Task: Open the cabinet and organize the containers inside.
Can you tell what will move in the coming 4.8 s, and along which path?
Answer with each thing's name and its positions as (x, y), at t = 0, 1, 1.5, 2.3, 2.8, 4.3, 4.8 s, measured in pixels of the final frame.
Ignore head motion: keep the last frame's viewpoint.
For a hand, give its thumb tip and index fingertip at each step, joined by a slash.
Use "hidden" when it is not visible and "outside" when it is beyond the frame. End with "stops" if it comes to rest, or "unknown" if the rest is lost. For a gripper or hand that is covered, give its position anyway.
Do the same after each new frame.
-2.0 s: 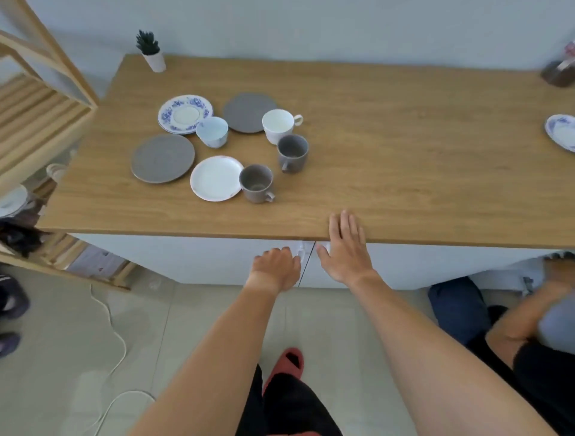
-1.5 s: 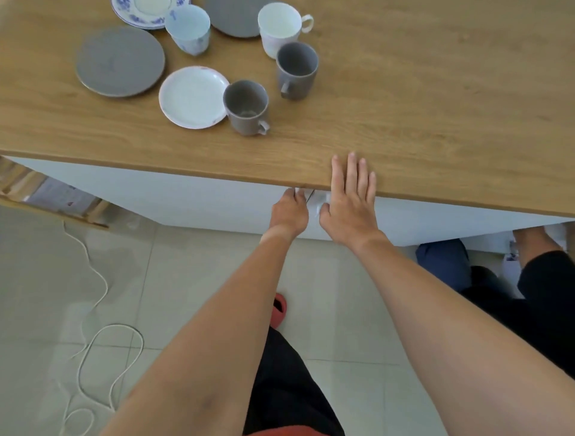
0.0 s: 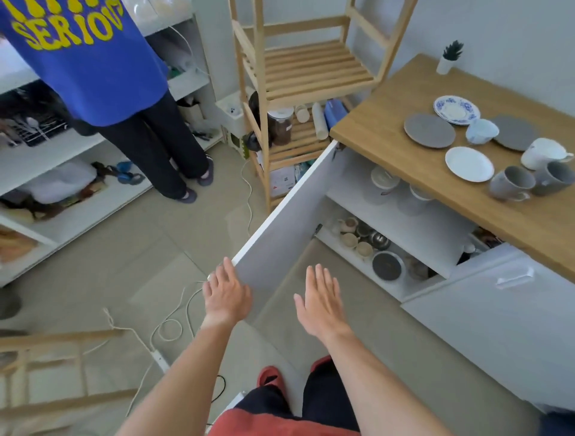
white cabinet door: (283, 236) (308, 219) stops
clear container with white lid: (384, 185) (384, 185) (384, 185) (375, 175) (362, 174) (353, 180) (350, 181)
clear container with white lid: (417, 199) (417, 199) (417, 199) (409, 192) (392, 181) hidden hidden
white teapot with bamboo handle: hidden hidden (402, 171) (402, 171) hidden (399, 168) (389, 159)
left hand: (244, 284)/(223, 258) (348, 227)/(342, 209) (363, 207)/(364, 190) (372, 180)/(375, 164) (363, 179)/(358, 166) (375, 168)/(379, 152) (372, 170)/(377, 157)
right hand: (299, 290)/(313, 263) (385, 236)/(402, 225) (392, 217)/(409, 213) (404, 193)/(432, 190) (394, 186)/(411, 178) (405, 175)/(410, 174) (393, 167)/(394, 161)

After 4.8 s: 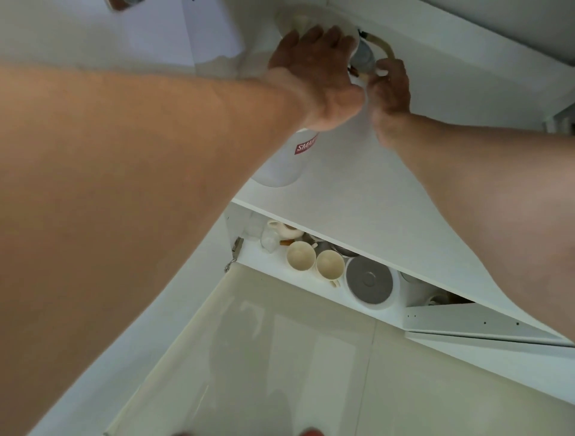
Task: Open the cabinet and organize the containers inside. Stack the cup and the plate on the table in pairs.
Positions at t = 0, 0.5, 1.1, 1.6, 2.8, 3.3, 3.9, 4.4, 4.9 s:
clear container with white lid: (292, 135) (292, 136) (314, 51) (314, 51) hidden hidden hidden hidden hidden
white teapot with bamboo handle: (368, 56) (356, 62) (368, 32) hidden hidden hidden hidden hidden hidden
left hand: (346, 83)/(349, 39) (345, 79)/(341, 51) (335, 83)/(331, 30) unknown
right hand: (374, 80)/(372, 65) (372, 71)/(355, 69) (375, 168)/(394, 155) (557, 386)/(570, 286) unknown

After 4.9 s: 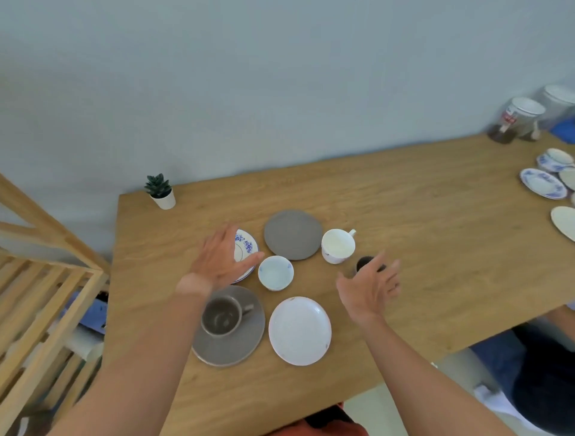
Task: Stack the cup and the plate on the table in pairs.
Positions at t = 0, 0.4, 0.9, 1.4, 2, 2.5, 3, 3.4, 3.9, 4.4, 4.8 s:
gray cup: (367, 264) (394, 252) (326, 203) (301, 219) stops
white teacup: (338, 245) (338, 245) (338, 245) (338, 245) (338, 245) (337, 263) (329, 298) (312, 313) (317, 314) (317, 314) (322, 308)
white plate: (300, 331) (300, 331) (300, 331) (300, 331) (300, 331) (300, 331) (304, 326) (299, 331) (312, 328) (316, 326) (319, 322)
left hand: (261, 253)/(237, 226) (289, 241)/(271, 219) (293, 247)/(270, 223) (290, 247)/(272, 221) (287, 238)/(272, 216) (305, 281)/(264, 258) (331, 342)/(278, 320) (329, 354)/(274, 326) (343, 347)/(294, 319) (341, 348)/(295, 318) (296, 337)/(279, 302)
right hand: (340, 274)/(382, 256) (372, 255)/(408, 241) (315, 218)/(329, 187) (296, 236)/(301, 202) (303, 236)/(321, 197) (335, 280)/(336, 248) (330, 325)/(320, 279) (317, 339)/(301, 293) (327, 337)/(304, 295) (326, 337)/(305, 292) (318, 294)/(309, 263)

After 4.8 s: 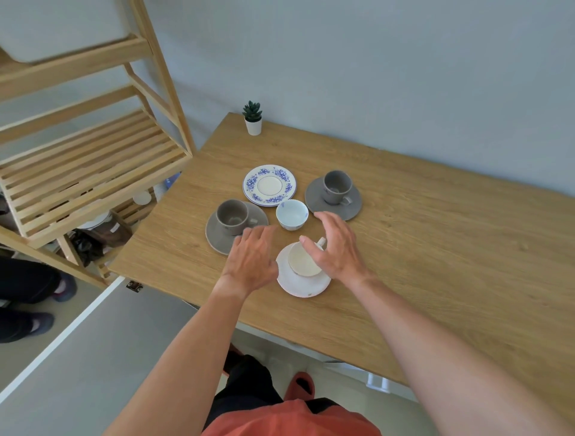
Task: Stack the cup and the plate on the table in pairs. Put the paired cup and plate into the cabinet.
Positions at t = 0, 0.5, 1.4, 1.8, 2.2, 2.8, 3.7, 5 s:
gray cup: (234, 217) (234, 217) (234, 217) (234, 217) (234, 217) (230, 228) (189, 339) (252, 327)
gray plate: (234, 229) (234, 229) (234, 229) (234, 229) (234, 229) (231, 242) (194, 349) (251, 334)
pale blue teacup: (292, 215) (288, 215) (274, 180) stops
left hand: (268, 259)/(273, 228) (263, 198)/(245, 170) (247, 179)/(252, 168) (248, 179)/(253, 168) (231, 187)/(230, 181) (210, 227)/(209, 223) (171, 331)/(168, 323) (232, 329)/(236, 313)
right hand: (303, 236)/(316, 215) (280, 232)/(299, 199) (263, 188)/(279, 165) (259, 189)/(279, 162) (270, 203)/(290, 180) (259, 242)/(261, 236) (231, 352)/(229, 337) (272, 339)/(275, 328)

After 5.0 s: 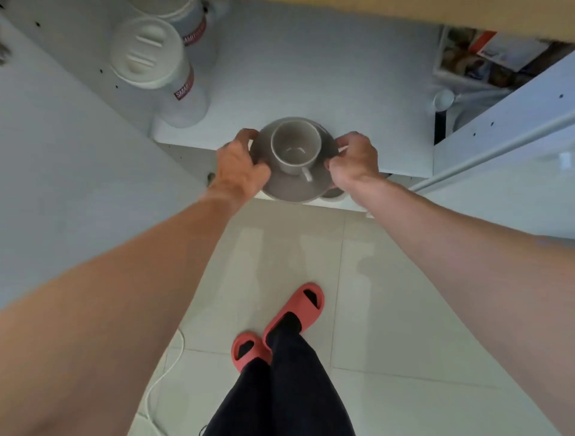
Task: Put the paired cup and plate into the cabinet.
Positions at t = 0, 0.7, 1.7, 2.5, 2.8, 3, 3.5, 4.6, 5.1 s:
gray cup: (296, 147) (296, 78) (300, 42) stops
gray plate: (295, 162) (295, 97) (303, 60) stops
left hand: (260, 160)/(258, 137) (267, 88)/(265, 83) (278, 81)/(261, 68) (247, 198)/(237, 156) (234, 99)/(236, 52) unknown
right hand: (332, 163)/(333, 146) (323, 95)/(323, 93) (320, 90)/(328, 80) (316, 212)/(341, 154) (474, 124)/(502, 46) unknown

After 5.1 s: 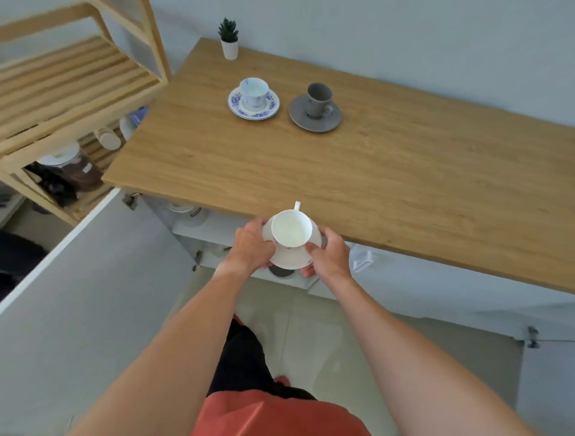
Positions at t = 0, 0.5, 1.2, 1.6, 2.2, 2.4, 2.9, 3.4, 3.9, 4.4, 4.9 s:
white teacup: (291, 228) (275, 267) (273, 241) (286, 223) (292, 202) (291, 202) hidden hidden hidden hidden hidden
white plate: (291, 243) (272, 279) (271, 251) (282, 234) (289, 214) (287, 214) (287, 221) hidden hidden hidden hidden
left hand: (265, 245)/(271, 226) (247, 281)/(254, 260) (258, 251)/(260, 238) (272, 234)/(271, 223) (275, 219)/(282, 206) (276, 220)/(281, 206) (261, 265)/(258, 256) (261, 249)/(257, 243) (275, 172)/(271, 168) (294, 116)/(288, 113) (300, 115)/(291, 108)
right hand: (311, 244)/(310, 230) (290, 279)/(291, 266) (281, 250)/(286, 242) (293, 233)/(297, 229) (305, 218)/(310, 216) (302, 218)/(307, 215) (285, 272)/(291, 263) (290, 263)/(295, 245) (330, 179)/(349, 159) (337, 135)/(353, 125) (317, 123)/(333, 116)

